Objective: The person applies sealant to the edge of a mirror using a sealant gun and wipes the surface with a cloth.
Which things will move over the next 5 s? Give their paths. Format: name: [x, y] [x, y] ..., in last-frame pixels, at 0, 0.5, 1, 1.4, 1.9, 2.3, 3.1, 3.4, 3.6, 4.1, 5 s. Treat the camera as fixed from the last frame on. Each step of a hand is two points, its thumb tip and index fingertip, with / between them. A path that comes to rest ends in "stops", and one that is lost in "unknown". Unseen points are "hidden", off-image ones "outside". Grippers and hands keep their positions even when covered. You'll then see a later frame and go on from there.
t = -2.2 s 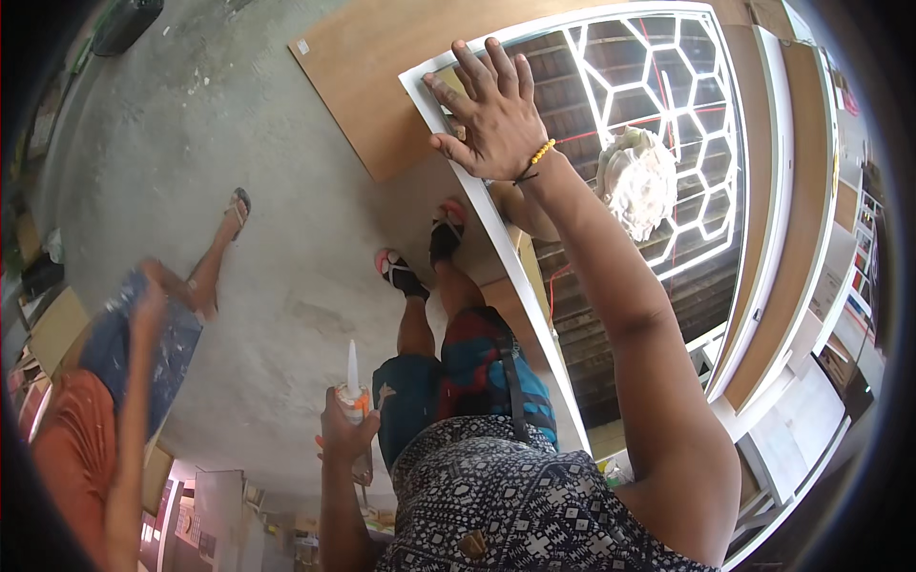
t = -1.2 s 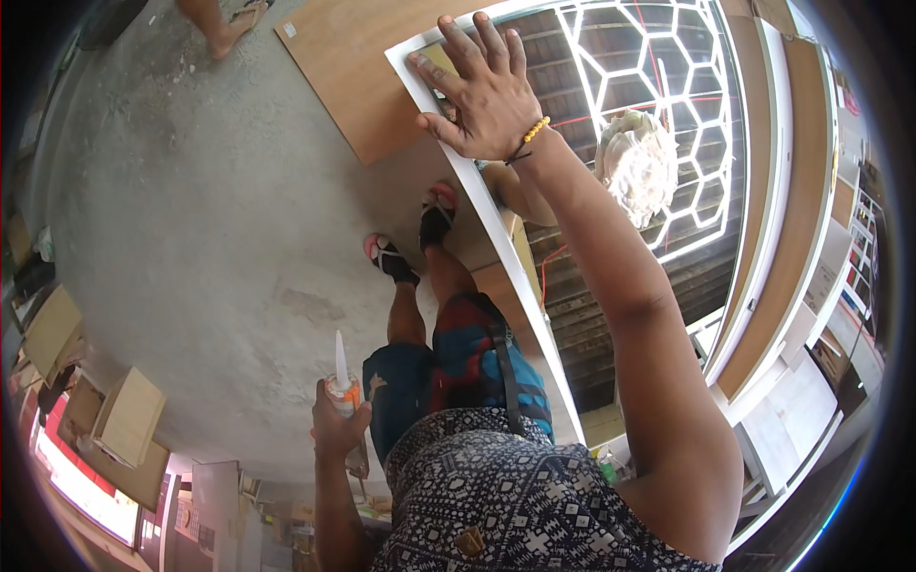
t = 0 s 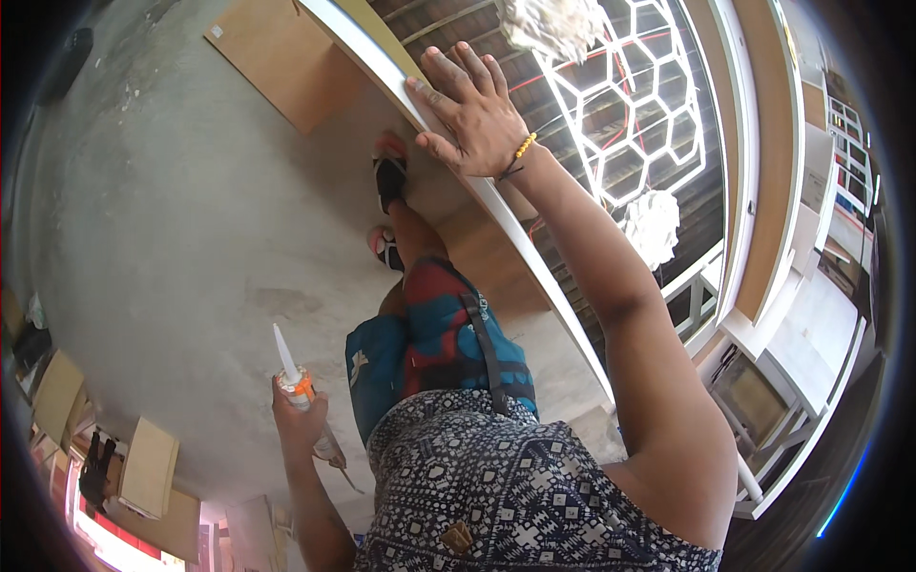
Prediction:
orange caulking gun with sealant tube: [313, 422] [318, 435] [322, 448] [342, 447] [331, 445] [323, 436] [349, 430] [347, 427] [345, 424] [333, 398] [262, 299]
left hand: [319, 396]/[299, 374] [322, 410]/[306, 389] [325, 419]/[302, 398] [343, 425]/[321, 403] [328, 421]/[310, 400] [314, 407]/[295, 387] [342, 403]/[321, 385] [337, 396]/[315, 379] [337, 394]/[314, 375] [331, 363]/[314, 342] [261, 254]/[240, 235]
right hand: [421, 138]/[412, 83] [477, 189]/[472, 136] [481, 223]/[477, 172] [506, 243]/[506, 195] [523, 214]/[527, 169] [519, 223]/[523, 177] [531, 271]/[533, 233] [535, 273]/[534, 238] [533, 261]/[530, 233] [539, 294]/[545, 285] [430, 91]/[433, 55]

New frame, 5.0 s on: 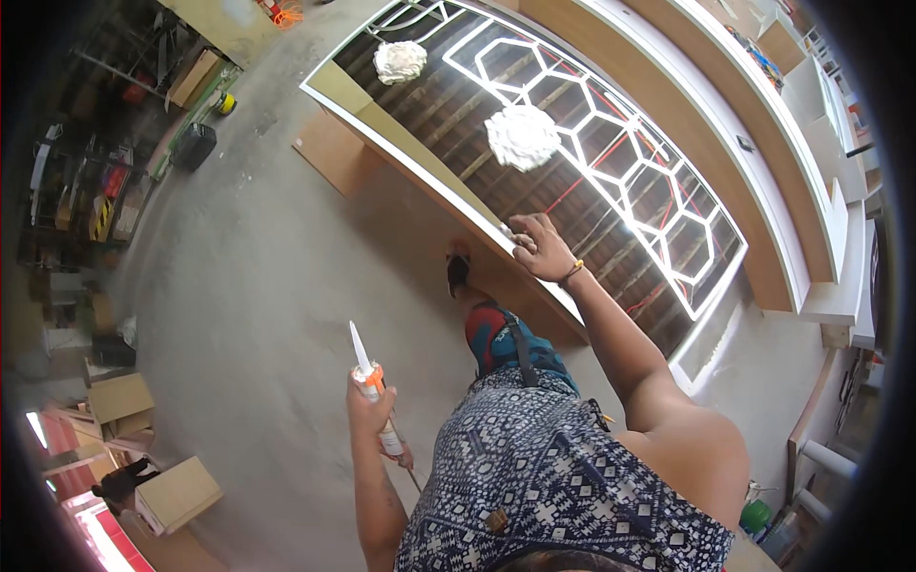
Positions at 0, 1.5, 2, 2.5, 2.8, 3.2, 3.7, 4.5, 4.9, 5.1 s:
orange caulking gun with sealant tube: [386, 426] [511, 140] [495, 143] stops
crumpled white cloth: [399, 61] [399, 61] [399, 61] [399, 61] [399, 61] [413, 117] [395, 112] [291, 146] [206, 213] [182, 256]
left hand: [391, 388]/[374, 372] [519, 195]/[545, 191] [485, 189]/[520, 196] [490, 190]/[517, 191] [469, 177]/[509, 155] [417, 118]/[413, 100] [408, 137]/[420, 143] [333, 170]/[366, 187] [272, 248]/[288, 278] [244, 300]/[265, 317]
right hand: [519, 250]/[516, 222] [506, 411]/[542, 409] [515, 391]/[551, 385] [510, 371]/[547, 364] [509, 352]/[548, 341] [475, 279]/[512, 257] [395, 166]/[422, 132] [307, 216]/[325, 209] [263, 302]/[274, 285] [256, 345]/[263, 322]

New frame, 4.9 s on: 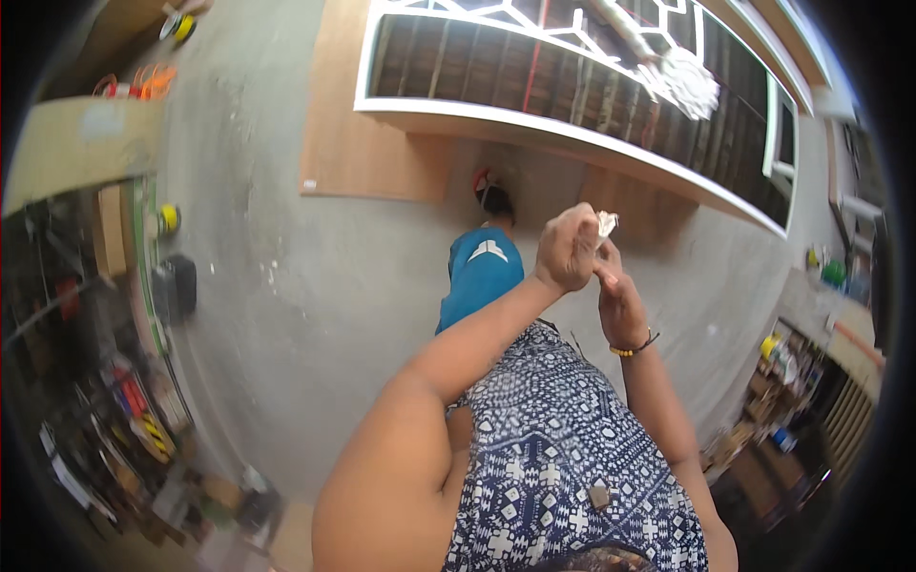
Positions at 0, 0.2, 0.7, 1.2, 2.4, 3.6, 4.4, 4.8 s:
orange caulking gun with sealant tube: [618, 23] [618, 23] [618, 23] [618, 23] [618, 23] [727, 66] [793, 187] [791, 172]
crumpled white cloth: [604, 226] [619, 287] [488, 228] [563, 238] [744, 249] [776, 263] [795, 274] [798, 245]
left hand: [589, 214]/[589, 235] [617, 292]/[601, 293] [450, 175]/[501, 189] [582, 191]/[566, 220] [761, 239]/[749, 239] [716, 89]/[722, 80] [780, 209]/[776, 200] [783, 203]/[774, 202]
right hand: [613, 278]/[574, 256] [620, 324]/[588, 303] [523, 263]/[522, 225] [567, 245]/[579, 202] [742, 245]/[732, 228] [796, 286]/[780, 255] [799, 290]/[798, 277] [803, 269]/[803, 267]

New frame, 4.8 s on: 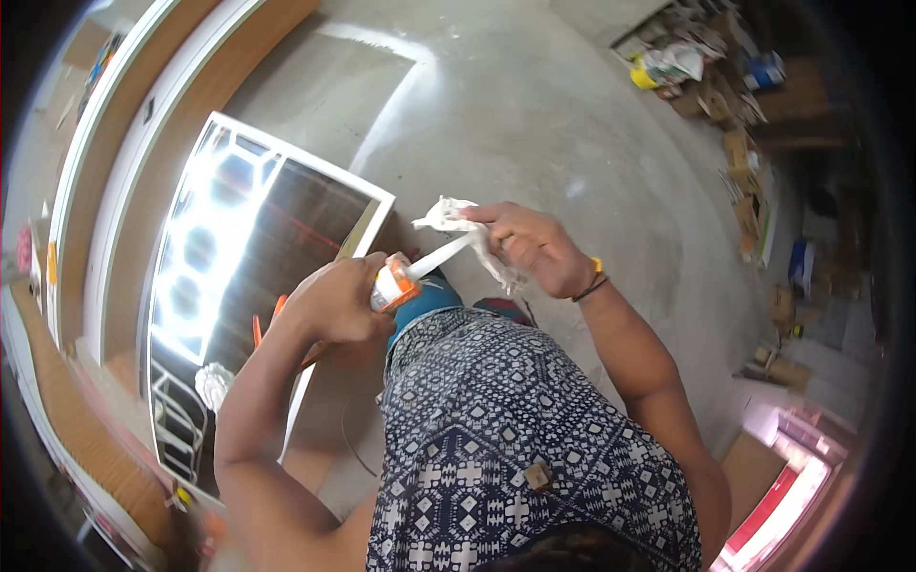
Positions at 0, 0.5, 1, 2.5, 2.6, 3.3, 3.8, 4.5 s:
orange caulking gun with sealant tube: [343, 300] [346, 399] [347, 432] [95, 208] [91, 204] [149, 293] [86, 405] [85, 361]
crumpled white cloth: [469, 233] [461, 309] [364, 338] [93, 119] [94, 120] [114, 230] [193, 308] [183, 343]
left hand: [389, 320]/[397, 278] [399, 383]/[375, 355] [384, 428]/[356, 387] [112, 175]/[123, 185] [108, 170]/[118, 181] [164, 255]/[160, 266] [112, 414]/[153, 449] [105, 408]/[118, 402]
right hand: [504, 258]/[504, 248] [456, 293]/[437, 279] [339, 334]/[335, 332] [89, 156]/[102, 155] [89, 153]/[100, 153] [108, 259]/[119, 262] [181, 327]/[189, 334] [88, 260]/[95, 313]

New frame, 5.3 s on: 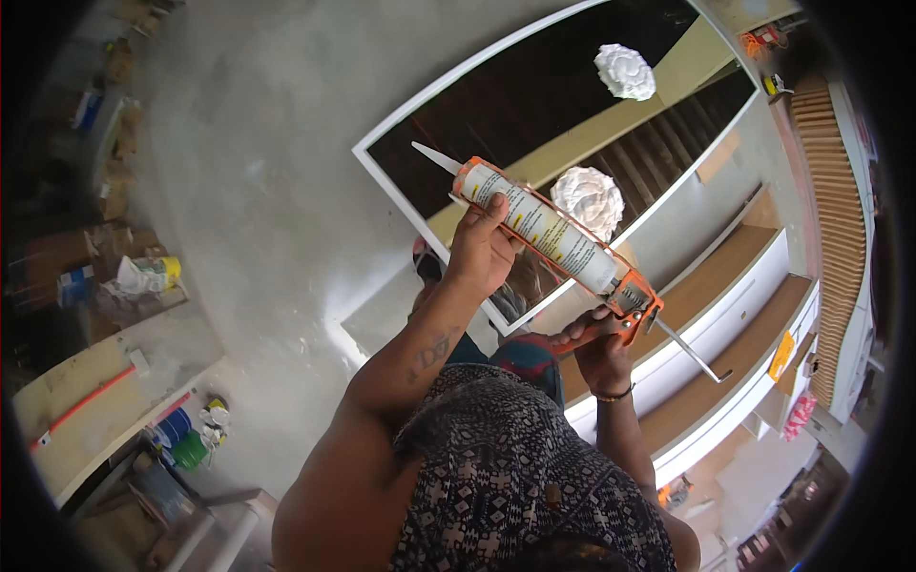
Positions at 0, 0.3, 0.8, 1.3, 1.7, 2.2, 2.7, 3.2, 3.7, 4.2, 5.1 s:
orange caulking gun with sealant tube: [547, 236] [488, 223] [456, 193] [446, 180] [436, 176] [445, 179] [442, 178] [441, 177] [440, 176] [439, 176] [434, 171]
left hand: [498, 198]/[507, 185] [447, 200]/[461, 189] [412, 174]/[434, 170] [397, 165]/[417, 157] [391, 163]/[408, 151] [398, 173]/[415, 155] [396, 173]/[413, 155] [395, 173]/[412, 157] [396, 174]/[412, 158] [395, 176]/[412, 159] [392, 170]/[408, 152]
right hand: [618, 342]/[597, 314] [579, 296]/[545, 298] [532, 250]/[521, 259] [519, 233]/[520, 241] [504, 226]/[512, 245] [515, 238]/[525, 249] [505, 237]/[519, 245] [504, 229]/[520, 239] [496, 225]/[515, 240] [495, 222]/[512, 242] [495, 212]/[509, 228]

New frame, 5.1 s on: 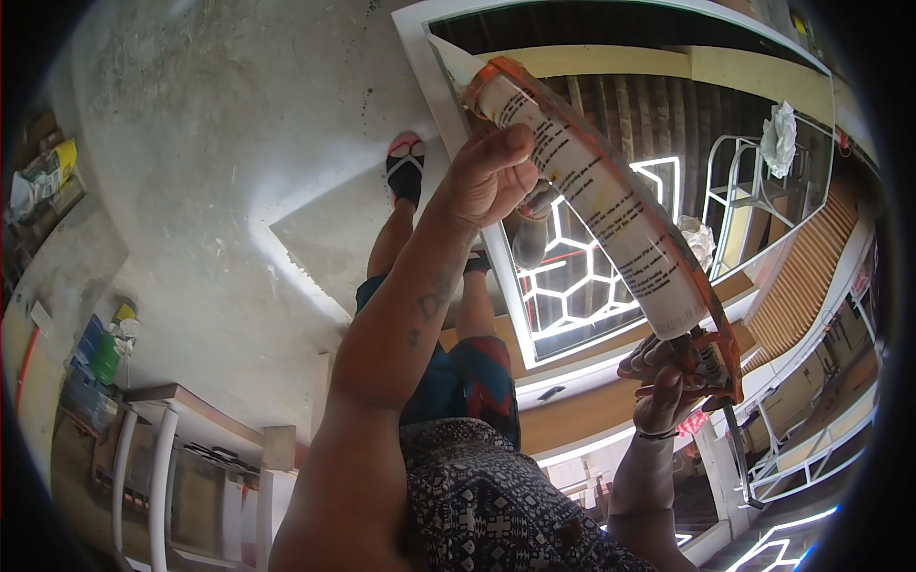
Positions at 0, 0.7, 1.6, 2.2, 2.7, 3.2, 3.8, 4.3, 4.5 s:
orange caulking gun with sealant tube: [601, 197] [603, 210] [610, 234] [612, 243] [612, 267] [612, 285] [609, 306] [616, 317] [623, 308]
left hand: [509, 137]/[556, 107] [516, 151]/[555, 119] [528, 179]/[568, 154] [530, 186]/[569, 162] [536, 216]/[572, 189] [543, 237]/[573, 208] [549, 263]/[576, 233] [556, 276]/[587, 245] [555, 268]/[585, 235]
right hand: [670, 369]/[650, 353] [670, 374]/[650, 363] [674, 392]/[651, 371] [670, 388]/[651, 376] [663, 401]/[646, 397] [662, 412]/[645, 409] [654, 418]/[643, 420] [651, 428]/[644, 416] [670, 422]/[649, 392]

